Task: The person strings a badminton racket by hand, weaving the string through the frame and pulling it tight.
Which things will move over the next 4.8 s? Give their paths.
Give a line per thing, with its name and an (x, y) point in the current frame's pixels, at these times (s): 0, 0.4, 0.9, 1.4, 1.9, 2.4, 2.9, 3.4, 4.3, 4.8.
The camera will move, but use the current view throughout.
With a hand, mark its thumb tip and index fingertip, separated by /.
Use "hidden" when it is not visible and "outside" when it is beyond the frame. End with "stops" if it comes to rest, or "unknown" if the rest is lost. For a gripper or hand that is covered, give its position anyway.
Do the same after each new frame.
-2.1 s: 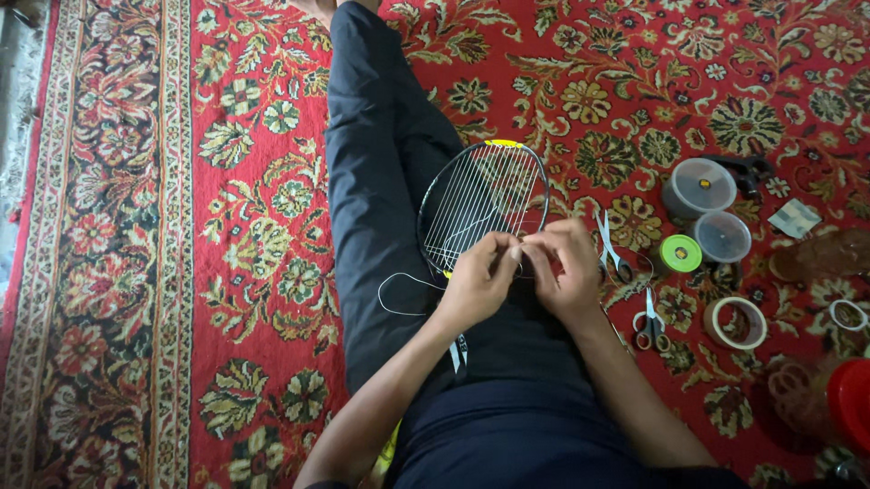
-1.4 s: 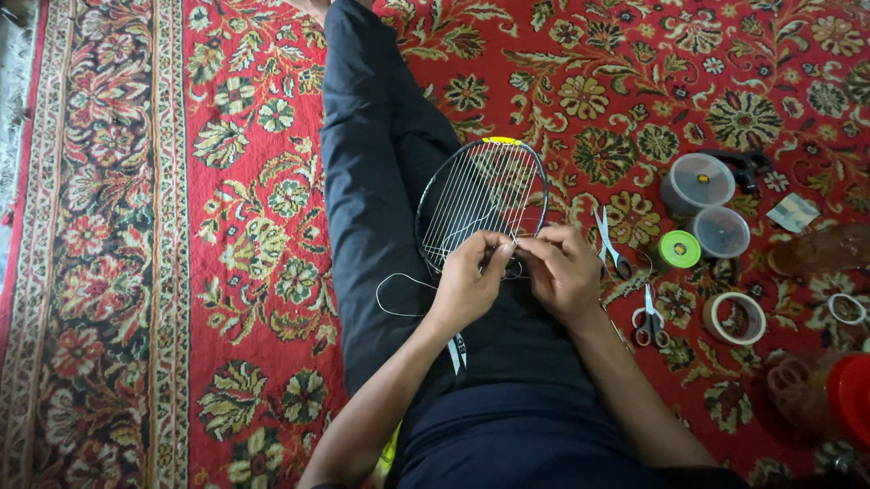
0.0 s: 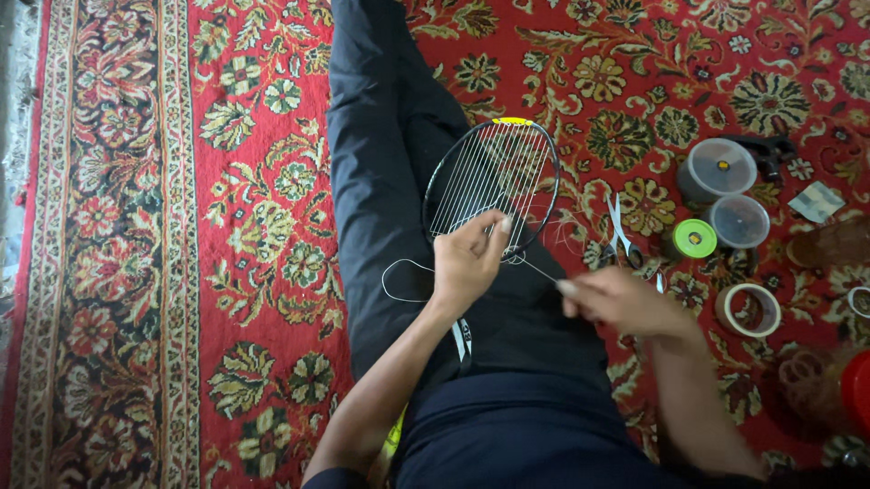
black and yellow badminton racket: (491, 192) (483, 184) (515, 184) (506, 175) (511, 174) (388, 79) (463, 74) (364, 68) (496, 98) (338, 83)
white racket string: (534, 269) (527, 255) (569, 250) (623, 233) (626, 225) (561, 172) (565, 202) (537, 191) (515, 253) (533, 199)
left hand: (505, 225)/(509, 220) (473, 209)/(472, 202) (480, 235)/(465, 214) (478, 248)/(464, 217) (481, 250)/(464, 204) (387, 216)/(403, 232) (439, 233)/(455, 246) (370, 211)/(395, 233) (496, 271)/(466, 263) (397, 216)/(403, 204)
right hand: (566, 283)/(575, 319) (556, 260)/(559, 266) (620, 235)/(654, 260) (764, 189)/(781, 243) (780, 167)/(797, 220) (822, 205)/(798, 206) (465, 242)/(459, 219) (542, 279)/(538, 242) (498, 284)/(488, 283) (682, 207)/(677, 199)

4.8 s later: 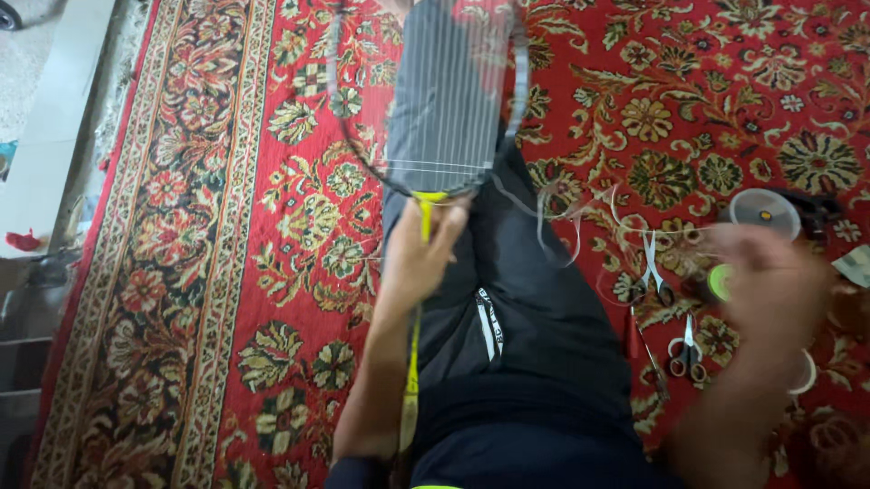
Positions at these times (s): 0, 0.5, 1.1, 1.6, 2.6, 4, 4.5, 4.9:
black and yellow badminton racket: (428, 88) (442, 81) (542, 90) (587, 102) (554, 101) (522, 88) (566, 103) (586, 135)
white racket string: (578, 217) (569, 236) (576, 263) (580, 261) (581, 268) (596, 244) (581, 238) (604, 273)
left hand: (460, 210)/(464, 201) (474, 227)/(449, 230) (529, 248)/(510, 248) (560, 246)/(572, 249) (537, 257)/(516, 251) (493, 216)/(512, 231) (514, 222)/(523, 255) (523, 231)/(536, 242)
right hand: (724, 240)/(720, 233) (744, 243)/(740, 235) (639, 261)/(626, 256) (590, 278)/(585, 270) (627, 267)/(613, 263) (769, 219)/(795, 243) (558, 251)/(541, 248) (557, 333)/(554, 302)

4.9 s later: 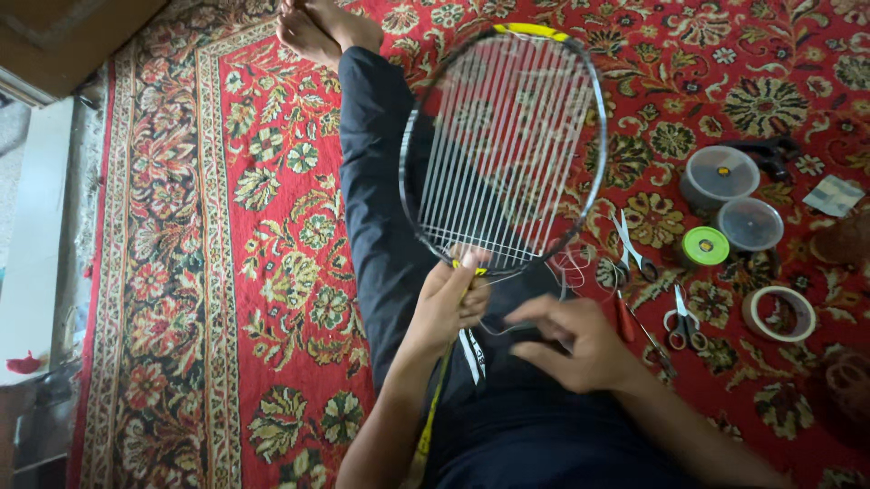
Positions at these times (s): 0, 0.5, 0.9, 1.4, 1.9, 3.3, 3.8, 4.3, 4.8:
black and yellow badminton racket: (503, 152) (499, 152) (503, 157) (503, 163) (515, 164) (509, 171) (516, 175) (519, 180) (521, 181)
white racket string: (555, 278) (557, 276) (564, 277) (565, 266) (559, 276) (557, 300) stops
left hand: (469, 256)/(484, 262) (465, 253)/(484, 256) (472, 258)/(490, 260) (474, 260)/(492, 261) (481, 256)/(503, 263) (480, 287)/(497, 285) (485, 289)/(500, 289) (495, 299)/(509, 295) (489, 289)/(506, 292)
right hand: (517, 351)/(508, 321) (602, 262)/(583, 255) (602, 264)/(590, 259) (594, 260)/(589, 251) (572, 263)/(571, 262) (566, 270)/(576, 236) (566, 270)/(565, 237) (551, 269)/(556, 233) (553, 274)/(556, 224)

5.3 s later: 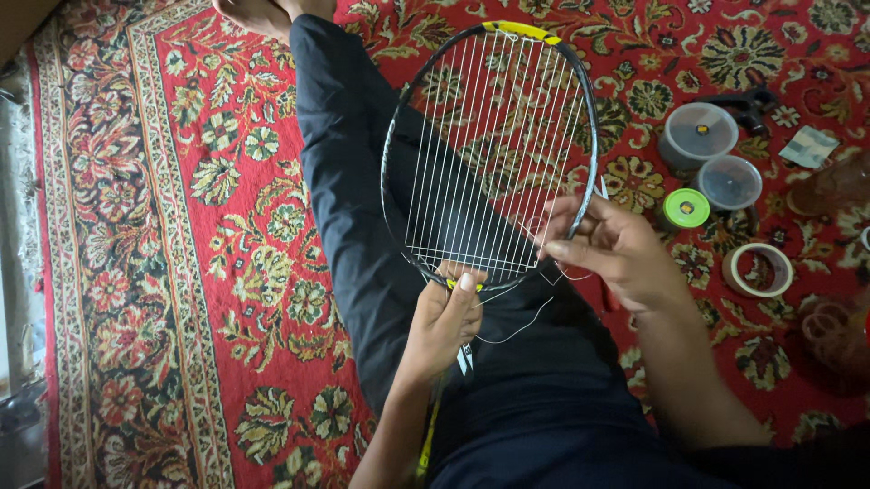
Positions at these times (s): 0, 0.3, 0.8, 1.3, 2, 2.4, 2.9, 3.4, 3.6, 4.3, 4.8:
black and yellow badminton racket: (489, 159) (494, 158) (491, 158) (495, 161) (497, 164) (499, 166) (515, 169) (506, 169) (507, 168) (506, 168) (498, 212)
white racket string: (551, 285) (553, 284) (547, 282) (550, 281) (554, 281) (557, 287) (552, 284) (552, 284) (551, 282) (553, 289) (543, 303)
left hand: (467, 277)/(485, 277) (471, 279)/(487, 278) (471, 284)/(486, 283) (480, 288)/(498, 287) (476, 283)/(494, 281) (474, 279)/(489, 279) (496, 289)/(508, 289) (490, 287)/(502, 288) (489, 288)/(501, 291) (480, 274)/(496, 280) (461, 309)/(466, 319)
right hand: (554, 251)/(549, 207) (556, 259)/(557, 209) (548, 253)/(553, 209) (545, 251)/(551, 214) (548, 254)/(552, 201) (549, 256)/(544, 204) (538, 249)/(543, 207) (536, 249)/(542, 203) (536, 247)/(545, 200) (539, 251)/(539, 200) (579, 176)/(578, 127)

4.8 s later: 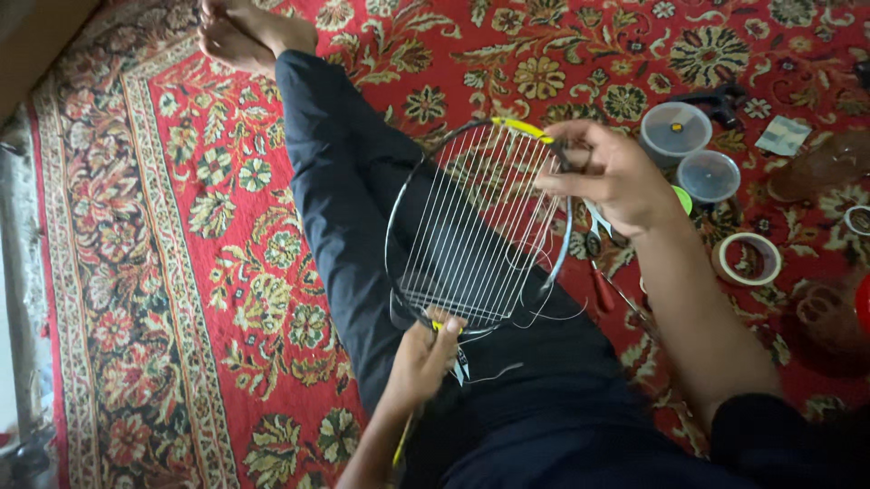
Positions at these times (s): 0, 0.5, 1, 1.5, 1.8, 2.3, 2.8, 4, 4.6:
black and yellow badminton racket: (480, 225) (480, 230) (477, 229) (482, 231) (487, 231) (491, 232) (491, 234) (499, 238) (500, 240)
left hand: (453, 322)/(460, 331) (457, 320)/(468, 336) (455, 318)/(462, 326) (464, 318)/(460, 345) (462, 319)/(471, 331) (469, 321)/(463, 345) (467, 320)/(473, 334) (475, 323)/(480, 336) (475, 323)/(461, 351)
right hand: (553, 185)/(548, 138) (544, 180)/(539, 135) (531, 175)/(526, 139) (525, 176)/(522, 129) (535, 175)/(525, 129) (524, 174)/(519, 128) (527, 168)/(512, 120) (513, 161)/(501, 120) (499, 161)/(485, 127)

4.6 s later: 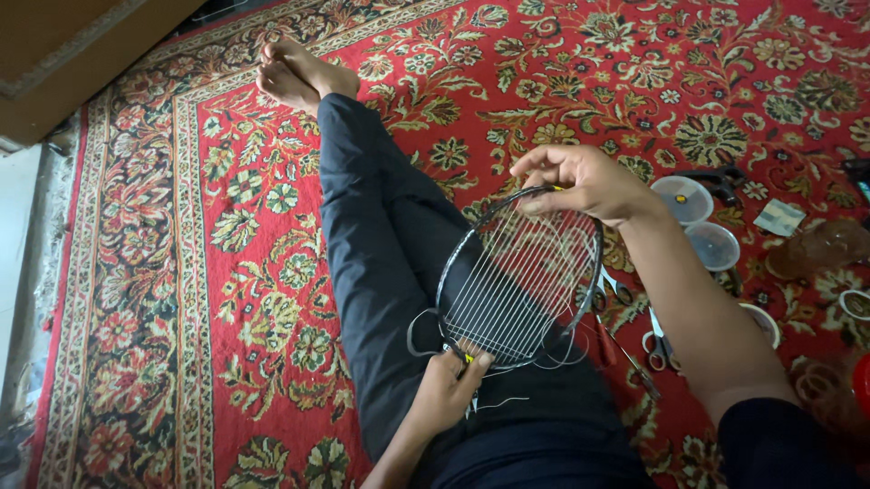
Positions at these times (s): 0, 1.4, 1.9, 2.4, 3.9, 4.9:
black and yellow badminton racket: (519, 277) (520, 280) (519, 282) (529, 254) (524, 257) (527, 231)
white racket string: (555, 356) (534, 345) (528, 347) (486, 337) (468, 291) (475, 333)
left hand: (487, 355)/(471, 381) (501, 211)/(509, 208) (474, 231)/(474, 206) (457, 315)/(446, 279) (462, 309)/(463, 284) (432, 296)/(460, 322)
right hand: (526, 207)/(515, 176) (514, 234)/(486, 191) (503, 224)/(497, 212) (492, 313)/(491, 330) (472, 288)/(476, 290) (487, 326)/(482, 325)

